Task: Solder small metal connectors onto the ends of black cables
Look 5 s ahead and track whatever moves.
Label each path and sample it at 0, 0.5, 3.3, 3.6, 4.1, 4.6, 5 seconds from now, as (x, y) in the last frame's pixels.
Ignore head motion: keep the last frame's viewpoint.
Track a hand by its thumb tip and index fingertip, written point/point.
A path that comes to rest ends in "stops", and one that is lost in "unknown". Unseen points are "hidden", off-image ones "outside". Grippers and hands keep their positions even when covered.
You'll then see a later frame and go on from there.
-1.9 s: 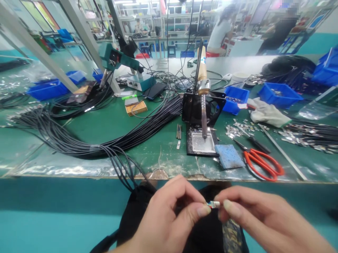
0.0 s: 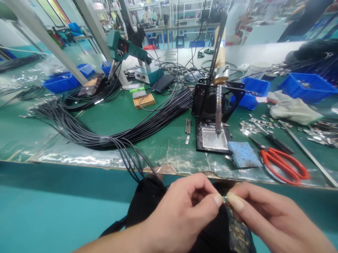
black cable with metal connector: (224, 200) (225, 199) (216, 144) (215, 145) (215, 144) (215, 141) (216, 140)
left hand: (223, 197)/(219, 207) (226, 195)/(221, 206) (216, 142)/(211, 151) (217, 141)/(212, 149) (218, 139)/(213, 149) (218, 138)/(214, 148) (217, 136)/(214, 144)

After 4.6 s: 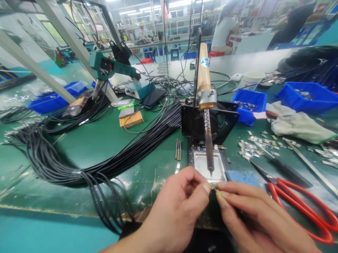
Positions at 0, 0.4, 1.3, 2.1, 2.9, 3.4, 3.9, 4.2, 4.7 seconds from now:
black cable with metal connector: (212, 186) (213, 181) (212, 178) (213, 177) (213, 178) (214, 183) (223, 225) (227, 243) outside
left hand: (216, 182)/(211, 195) (214, 178)/(211, 190) (215, 174)/(213, 187) (215, 173)/(212, 186) (212, 173)/(211, 187) (212, 179)/(210, 195) (224, 222)/(221, 222) (228, 236)/(226, 246) outside
right hand: (219, 203)/(222, 193) (222, 199)/(221, 198) (222, 193)/(221, 194) (223, 191)/(221, 193) (225, 192)/(222, 194) (231, 192)/(230, 196) (238, 215)/(235, 214) (238, 230)/(237, 231) unknown

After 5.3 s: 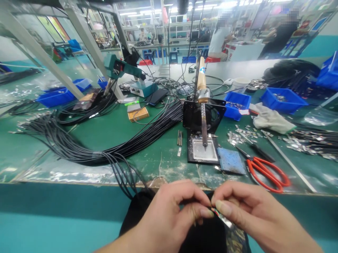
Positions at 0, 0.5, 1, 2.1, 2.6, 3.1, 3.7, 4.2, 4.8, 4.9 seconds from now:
black cable with metal connector: (215, 212) (217, 219) (216, 221) (213, 214) (208, 202) (209, 202) (210, 205) stops
left hand: (213, 209)/(215, 216) (209, 215)/(215, 223) (208, 216)/(214, 226) (203, 211)/(210, 222) (195, 204)/(203, 212) (207, 205)/(206, 207) (213, 201)/(207, 209) (214, 201)/(208, 211) (213, 203)/(207, 208) (214, 201)/(207, 207)
right hand: (214, 203)/(212, 211) (223, 204)/(223, 212) (213, 209)/(219, 225) unknown

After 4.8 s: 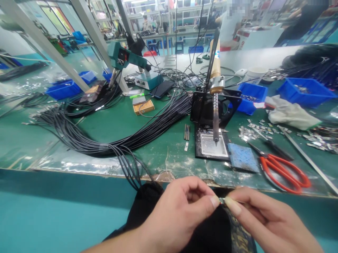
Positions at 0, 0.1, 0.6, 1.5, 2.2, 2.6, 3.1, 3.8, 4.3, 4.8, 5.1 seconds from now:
black cable with metal connector: (221, 201) (221, 200) (222, 199) (224, 199) (223, 197) (222, 192) (219, 173) (218, 156) (216, 151) (216, 148) (216, 146)
left hand: (224, 199)/(217, 204) (226, 198)/(217, 203) (229, 198)/(215, 202) (227, 199)/(218, 203) (225, 196)/(217, 199) (224, 191)/(217, 195) (219, 172)/(213, 176) (217, 154)/(212, 160) (215, 151)/(212, 155) (215, 146)/(212, 151) (215, 145)/(212, 149)
right hand: (227, 205)/(218, 205) (227, 207)/(219, 206) (229, 206)/(224, 212) (228, 200)/(225, 209) (229, 202)/(224, 208) (231, 197)/(226, 191) (232, 181)/(232, 184) (227, 164)/(226, 163) (223, 161)/(220, 158) (222, 157)/(220, 155) (222, 156)/(220, 154)

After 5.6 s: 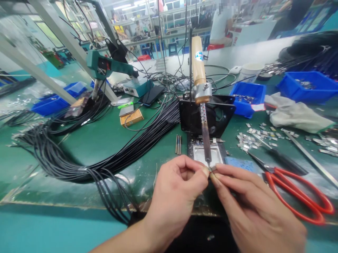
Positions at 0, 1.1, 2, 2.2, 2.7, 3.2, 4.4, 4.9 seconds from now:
black cable with metal connector: (211, 170) (211, 170) (210, 171) (213, 183) (221, 241) (145, 234) hidden hidden
left hand: (209, 168)/(206, 175) (210, 168)/(206, 175) (210, 169)/(205, 176) (211, 182)/(207, 190) outside/(217, 239) outside unknown
right hand: (218, 181)/(215, 180) (220, 181)/(216, 178) (219, 185)/(216, 182) (225, 190)/(224, 188) (240, 236)/(239, 229) (268, 191)/(266, 182) (279, 201)/(275, 192) outside

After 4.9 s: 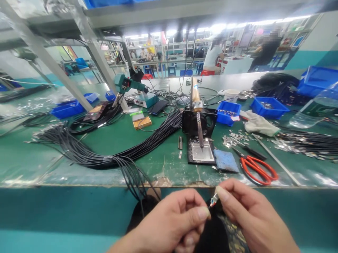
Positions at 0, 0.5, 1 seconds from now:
left hand: (213, 210)/(202, 215) (215, 202)/(211, 209) (214, 199)/(210, 208)
right hand: (216, 188)/(217, 202) (218, 191)/(221, 208) (218, 190)/(222, 212)

